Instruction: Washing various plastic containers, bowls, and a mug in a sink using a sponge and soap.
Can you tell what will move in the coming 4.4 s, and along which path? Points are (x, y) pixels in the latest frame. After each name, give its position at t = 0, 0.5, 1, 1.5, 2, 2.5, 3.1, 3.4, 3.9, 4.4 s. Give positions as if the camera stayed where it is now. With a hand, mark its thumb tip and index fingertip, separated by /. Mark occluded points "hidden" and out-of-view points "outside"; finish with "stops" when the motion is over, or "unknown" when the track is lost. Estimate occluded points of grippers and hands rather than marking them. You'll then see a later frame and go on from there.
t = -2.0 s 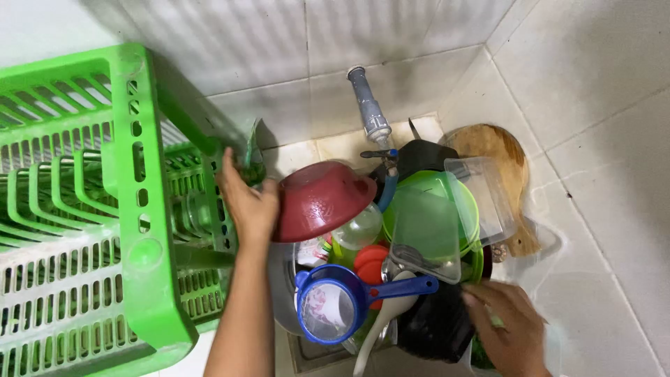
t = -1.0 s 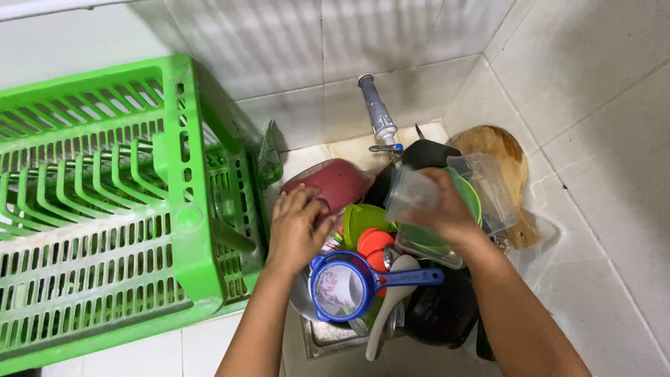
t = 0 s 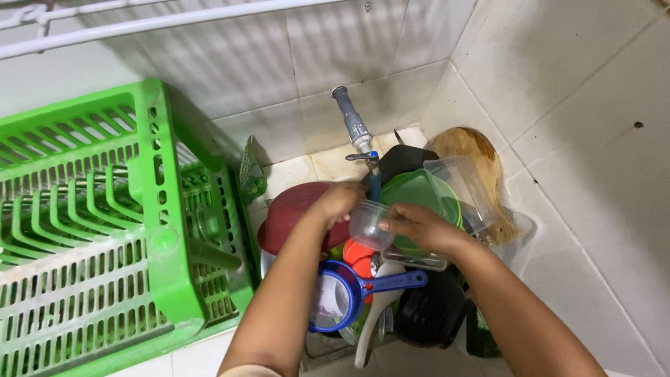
small clear plastic cup: (372, 224) (370, 226) (377, 213) (378, 212) (378, 211) (378, 210) (374, 211) (370, 209) (375, 220) (381, 230)
left hand: (362, 192)/(368, 191) (380, 200)/(375, 207) (381, 191)/(371, 175) (382, 163)/(369, 174) (382, 163)/(368, 175) (382, 164)/(369, 174) (366, 180)/(360, 171) (358, 165)/(348, 147) (381, 184)/(372, 179) (383, 185)/(377, 176)
right hand: (383, 225)/(386, 228) (367, 217)/(368, 219) (369, 235)/(374, 230) (367, 230)/(372, 227) (369, 231)/(372, 228) (367, 232)/(371, 228) (364, 233)/(366, 228) (370, 232)/(365, 224) (378, 237)/(377, 234) (398, 248)/(392, 246)

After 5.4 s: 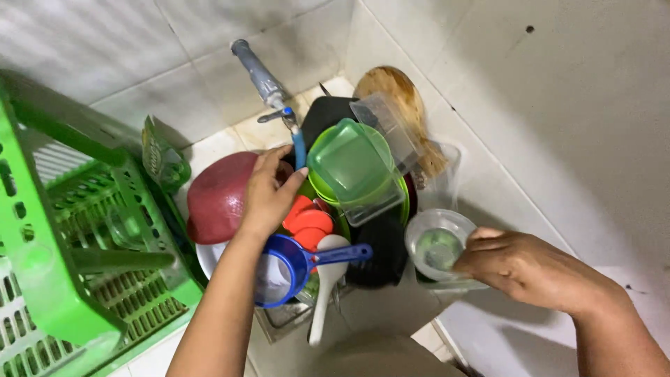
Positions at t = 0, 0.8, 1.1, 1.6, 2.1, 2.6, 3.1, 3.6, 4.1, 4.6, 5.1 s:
small clear plastic cup: (440, 244) (458, 268) (451, 238) (334, 221) (323, 206) (322, 207) (328, 215) (312, 215) (313, 199) (312, 209) (312, 209)
green scouring sponge: (436, 271) (436, 271) (436, 271) (436, 271) (436, 271) (436, 271) (436, 271) (436, 271) (436, 271) (436, 271) (425, 257)
left hand: (305, 172)/(290, 146) (325, 276)/(326, 258) (346, 278)/(344, 253) (338, 250)/(309, 205) (341, 229)/(304, 192) (339, 237)/(309, 189) (340, 254)/(319, 198) (342, 239)/(302, 195) (335, 224)/(301, 174) (297, 232)/(287, 207) (323, 321)/(322, 309)
right hand: (477, 281)/(453, 274) (487, 265)/(476, 265) (489, 239)/(472, 232) (372, 252)/(347, 217) (356, 228)/(340, 200) (348, 236)/(339, 216) (359, 228)/(341, 221) (348, 243)/(341, 227) (394, 171)/(401, 149) (428, 193)/(423, 185) (429, 273)/(421, 246)

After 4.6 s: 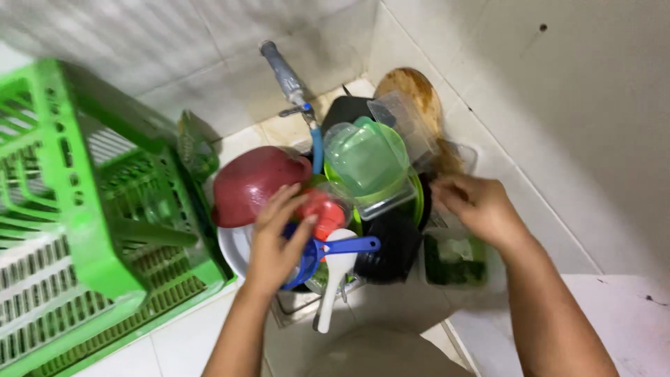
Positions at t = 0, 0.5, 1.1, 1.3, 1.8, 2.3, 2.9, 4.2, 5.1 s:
dark red plastic bowl: (258, 184) (258, 184) (258, 184) (258, 184) (258, 184) (258, 184) (258, 184) (238, 178) (211, 175)
green scouring sponge: (448, 267) (439, 261) (448, 259) (462, 247) (455, 247) (456, 263) (465, 254) (382, 194) (228, 213)
white plastic rice paddle: (335, 274) (340, 263) (336, 267) (337, 267) (343, 261) (358, 252) (330, 276) hidden hidden
left hand: (313, 221)/(305, 197) (333, 309)/(332, 298) (327, 327)/(329, 319) (316, 328)/(318, 319) (337, 326)/(323, 300) (350, 291)/(341, 277) (331, 301)/(317, 284) (239, 207)/(236, 190) (190, 207)/(209, 184)
right hand: (442, 194)/(437, 187) (443, 278)/(436, 251) (460, 257)/(450, 244) (468, 258)/(471, 245) (459, 257)/(453, 233) (467, 270)/(440, 247) (471, 250)/(460, 236) (385, 192)/(377, 189) (237, 226)/(236, 194)

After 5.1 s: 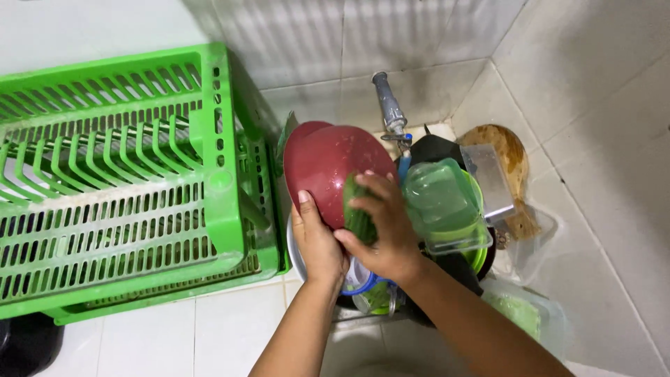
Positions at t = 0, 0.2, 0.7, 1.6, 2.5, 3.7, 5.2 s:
dark red plastic bowl: (337, 173) (354, 193) (404, 243) (408, 266) (402, 272) (387, 273) (407, 284)
green scouring sponge: (359, 209) (398, 154) (420, 174) (432, 201) (370, 264) (394, 317) (389, 332)
left hand: (298, 196)/(315, 180) (310, 206)/(328, 187) (356, 245)/(375, 235) (344, 252)/(369, 236) (330, 242)/(366, 232) (316, 250)/(346, 241) (336, 256)/(373, 253)
right hand: (346, 223)/(356, 195) (388, 156)/(394, 150) (399, 183)/(400, 174) (420, 204)/(416, 193) (358, 268)/(360, 248) (386, 348)/(373, 324) (367, 358)/(367, 317)

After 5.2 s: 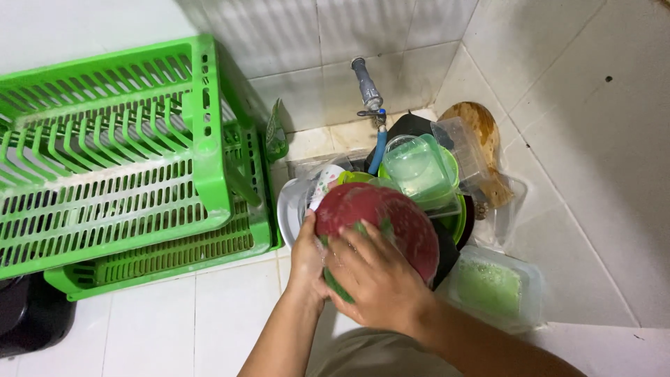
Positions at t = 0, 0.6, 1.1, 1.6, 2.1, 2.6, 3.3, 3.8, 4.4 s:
dark red plastic bowl: (375, 236) (383, 238) (398, 237) (395, 242) (393, 229) (389, 235) (372, 217) (408, 278) (383, 237)
green scouring sponge: (351, 267) (452, 198) (478, 181) (452, 296) (360, 242) (348, 239) (343, 254) (375, 222) (398, 258)
left hand: (310, 212)/(345, 211) (306, 213)/(344, 213) (317, 212)/(337, 218) (346, 261)/(362, 256) (360, 279)/(360, 265) (352, 285)/(352, 260) (339, 270)/(340, 245) (351, 286)/(359, 248) (342, 275)/(341, 235)
right hand: (332, 290)/(331, 255) (446, 199)/(443, 178) (465, 177)/(463, 186) (433, 295)/(440, 286) (361, 272)/(346, 226) (353, 258)/(348, 224) (349, 264)/(343, 245) (382, 223)/(359, 229) (405, 275)/(389, 236)

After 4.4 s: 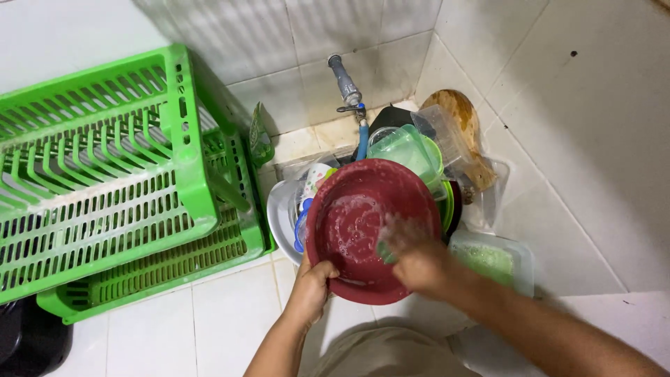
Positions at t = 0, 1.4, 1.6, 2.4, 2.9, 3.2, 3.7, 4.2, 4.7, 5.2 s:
dark red plastic bowl: (372, 230) (350, 199) (366, 204) (394, 267) (359, 227) (370, 218) (371, 212) (364, 219) (388, 240) (379, 253)
green scouring sponge: (388, 249) (346, 259) (335, 236) (364, 208) (373, 210) (339, 248) (353, 251) (347, 270) (352, 225) (381, 198)
left hand: (333, 270)/(330, 232) (308, 225)/(328, 225) (316, 227)/(344, 229) (343, 280)/(343, 238) (323, 266)/(317, 226) (333, 264)/(333, 243) (338, 257)/(331, 233) (327, 246)/(340, 242) (343, 278)/(343, 255) (332, 284)/(332, 250)
right hand: (397, 266)/(378, 229) (355, 266)/(335, 245) (332, 251)/(335, 237) (381, 220)/(353, 223) (385, 217)/(359, 191) (358, 259)/(339, 234) (355, 263)/(357, 252) (365, 292)/(339, 267) (358, 232)/(345, 224) (392, 220)/(374, 215)

